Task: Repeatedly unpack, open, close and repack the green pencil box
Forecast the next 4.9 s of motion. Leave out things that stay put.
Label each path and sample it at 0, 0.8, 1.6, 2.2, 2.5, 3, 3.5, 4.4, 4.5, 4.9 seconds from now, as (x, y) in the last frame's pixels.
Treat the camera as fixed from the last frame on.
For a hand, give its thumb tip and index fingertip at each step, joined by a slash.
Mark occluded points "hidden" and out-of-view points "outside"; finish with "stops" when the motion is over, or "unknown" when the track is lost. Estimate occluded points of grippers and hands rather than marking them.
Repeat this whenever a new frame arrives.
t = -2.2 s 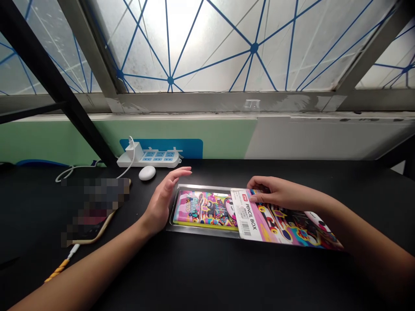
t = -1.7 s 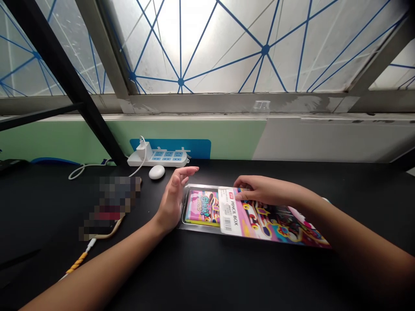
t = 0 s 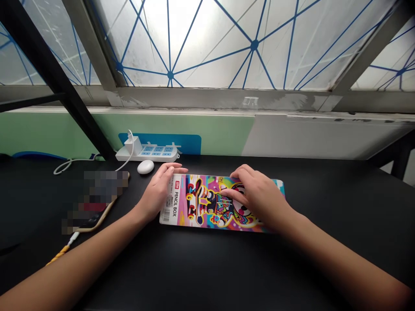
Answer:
green pencil box with cartoon lids: hidden (206, 194) (206, 194) (206, 187) (205, 184) (202, 187) (203, 197) hidden hidden hidden
colorful printed backing card: (222, 202) (216, 211) (209, 215) (208, 196) (211, 177) (214, 174) (218, 182) (231, 189) stops
clear plastic blister tray: hidden (211, 198) (208, 198) (208, 187) (208, 183) (208, 185) hidden hidden hidden hidden
left hand: (174, 165)/(181, 167) (195, 209)/(201, 183) (189, 213)/(197, 181) (190, 200)/(198, 173) (189, 186)/(183, 153) (184, 184)/(181, 162) (184, 184)/(186, 181) (183, 183)/(183, 169) stops
right hand: (221, 189)/(231, 182) (217, 213)/(208, 205) (225, 214)/(216, 182) (222, 201)/(219, 170) (222, 197)/(219, 172) (216, 200)/(219, 171) (223, 195)/(218, 185) (211, 213)/(207, 186) stops

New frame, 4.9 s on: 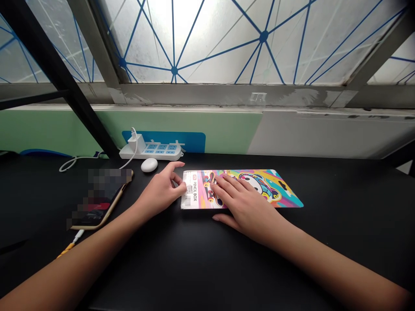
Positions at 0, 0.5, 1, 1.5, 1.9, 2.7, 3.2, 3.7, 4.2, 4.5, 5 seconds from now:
green pencil box with cartoon lids: hidden hidden hidden hidden hidden hidden hidden (196, 185) (205, 178) stops
colorful printed backing card: (237, 188) (237, 189) (245, 189) (245, 189) (244, 189) (248, 190) (251, 189) (266, 191) (257, 191) (253, 187) (248, 185)
clear plastic blister tray: hidden hidden (185, 192) (185, 192) (185, 192) (186, 192) (188, 192) (193, 188) (189, 185) (214, 178) (214, 178)
left hand: (186, 184)/(185, 166) (185, 186)/(183, 164) (185, 188)/(183, 166) (189, 181)/(187, 169) (190, 180)/(188, 170) (193, 180)/(190, 173) (193, 180)/(191, 171) (172, 180)/(174, 155) (177, 175)/(181, 163) (201, 198)/(205, 179) (196, 201)/(200, 175)
right hand: (215, 214)/(211, 185) (215, 221)/(210, 186) (233, 230)/(222, 185) (214, 217)/(209, 185) (211, 223)/(201, 190) (198, 226)/(189, 192) (201, 227)/(193, 194) (225, 206)/(208, 192) (221, 203)/(210, 190) (224, 198)/(210, 185) (261, 194)/(234, 176)

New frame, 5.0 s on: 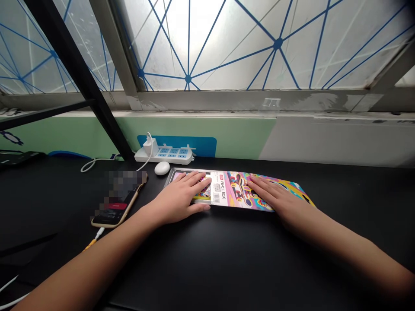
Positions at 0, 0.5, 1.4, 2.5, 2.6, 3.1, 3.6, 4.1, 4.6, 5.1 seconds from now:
green pencil box with cartoon lids: (204, 187) (204, 187) (204, 187) (204, 187) (204, 187) (204, 187) (204, 187) (224, 182) (225, 181) (236, 232)
colorful printed backing card: (263, 192) (292, 200) (247, 273) (235, 219) stops
left hand: (209, 206)/(213, 180) (210, 206)/(213, 181) (215, 185)/(221, 175) (213, 194)/(218, 177) (213, 195)/(218, 176) (216, 188)/(219, 176) (217, 187)/(219, 176) (209, 180)/(211, 168) (205, 181)/(204, 166) (194, 240)/(207, 231)
right hand: (275, 201)/(248, 182) (290, 206)/(268, 187) (213, 272)/(201, 242) (197, 232)/(202, 215) (198, 230)/(201, 215) (226, 194)/(227, 199) (243, 191)/(242, 175) (243, 193)/(244, 175) (247, 183)/(252, 176) (288, 244)/(274, 241)

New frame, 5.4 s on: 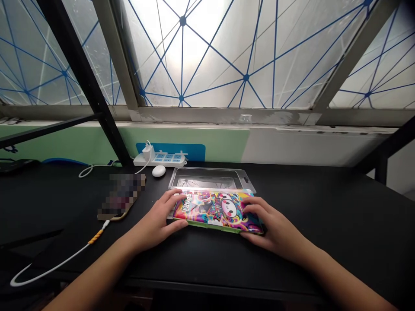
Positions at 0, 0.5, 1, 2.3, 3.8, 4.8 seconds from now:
green pencil box with cartoon lids: (216, 211) (220, 215) (221, 208) (215, 207) (221, 212) (215, 175)
left hand: (184, 218)/(187, 196) (184, 229)/(180, 184) (187, 215)/(185, 197) (186, 225)/(178, 212) (180, 205)/(186, 195) (194, 187)/(187, 165)
right hand: (244, 228)/(242, 213) (254, 196)/(254, 205) (265, 210)/(250, 202) (223, 201)/(221, 198) (259, 242)/(252, 194) (240, 187)/(238, 166)

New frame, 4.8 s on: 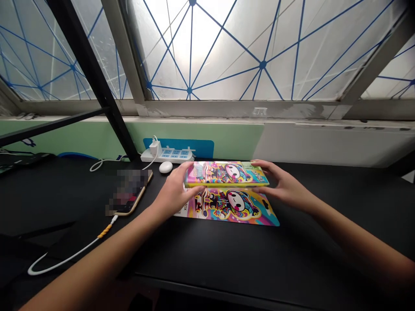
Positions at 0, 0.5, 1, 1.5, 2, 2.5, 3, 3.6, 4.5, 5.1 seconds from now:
green pencil box with cartoon lids: (226, 175) (218, 175) (218, 176) (213, 172) (213, 172) (213, 176) (210, 178) (212, 184) stops
colorful printed backing card: (224, 205) (224, 205) (224, 205) (231, 206) (236, 221) (249, 217) (271, 189) (290, 195) (300, 193) (277, 197)
clear plastic blister tray: (221, 176) (221, 176) (221, 176) (218, 173) (218, 173) (216, 177) (212, 178) (215, 186) (217, 188) (213, 187)
left hand: (203, 186)/(195, 163) (199, 178)/(195, 165) (204, 185)/(207, 168) (197, 179)/(202, 168) (197, 179)/(202, 168) (198, 184)/(200, 173) (211, 191)/(209, 171) (215, 188)/(215, 181) (208, 190)/(214, 183) (212, 204)/(217, 184)
right hand: (254, 188)/(251, 165) (241, 183)/(238, 170) (228, 218)/(219, 206) (226, 219)/(221, 211) (229, 201)/(235, 199) (244, 189)/(250, 192) (264, 170)/(265, 176) (258, 175)/(268, 184) (266, 171)/(277, 180) (252, 174)/(262, 185)

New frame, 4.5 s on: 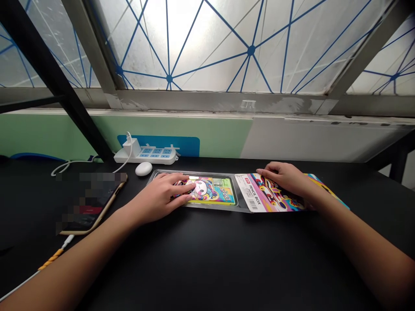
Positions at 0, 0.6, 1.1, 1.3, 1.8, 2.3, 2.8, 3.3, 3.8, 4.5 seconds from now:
green pencil box with cartoon lids: (196, 190) (194, 190) (198, 194) (199, 195) (185, 196) hidden hidden hidden hidden hidden
colorful printed backing card: (289, 194) (266, 200) (272, 202) (275, 204) (255, 203) (222, 198) (225, 200) (218, 207) (223, 199) (221, 187)
clear plastic blister tray: (200, 192) (196, 191) (201, 196) (201, 197) (185, 199) hidden hidden hidden hidden hidden
left hand: (189, 196)/(197, 187) (193, 212)/(200, 187) (173, 167)/(182, 161) (171, 170)/(180, 162) (146, 163)/(167, 158) (146, 163)/(165, 158) (171, 179)/(168, 164) (169, 175)/(165, 167) (172, 176)/(172, 169) (170, 166)/(169, 159)
right hand: (255, 170)/(265, 180) (240, 174)/(250, 186) (243, 182)/(250, 186) (248, 191)/(250, 183) (226, 191)/(227, 176) (181, 187)/(186, 176) (242, 178)/(245, 178) (234, 188)/(240, 196) (239, 182)/(246, 188) (249, 177)/(257, 177)

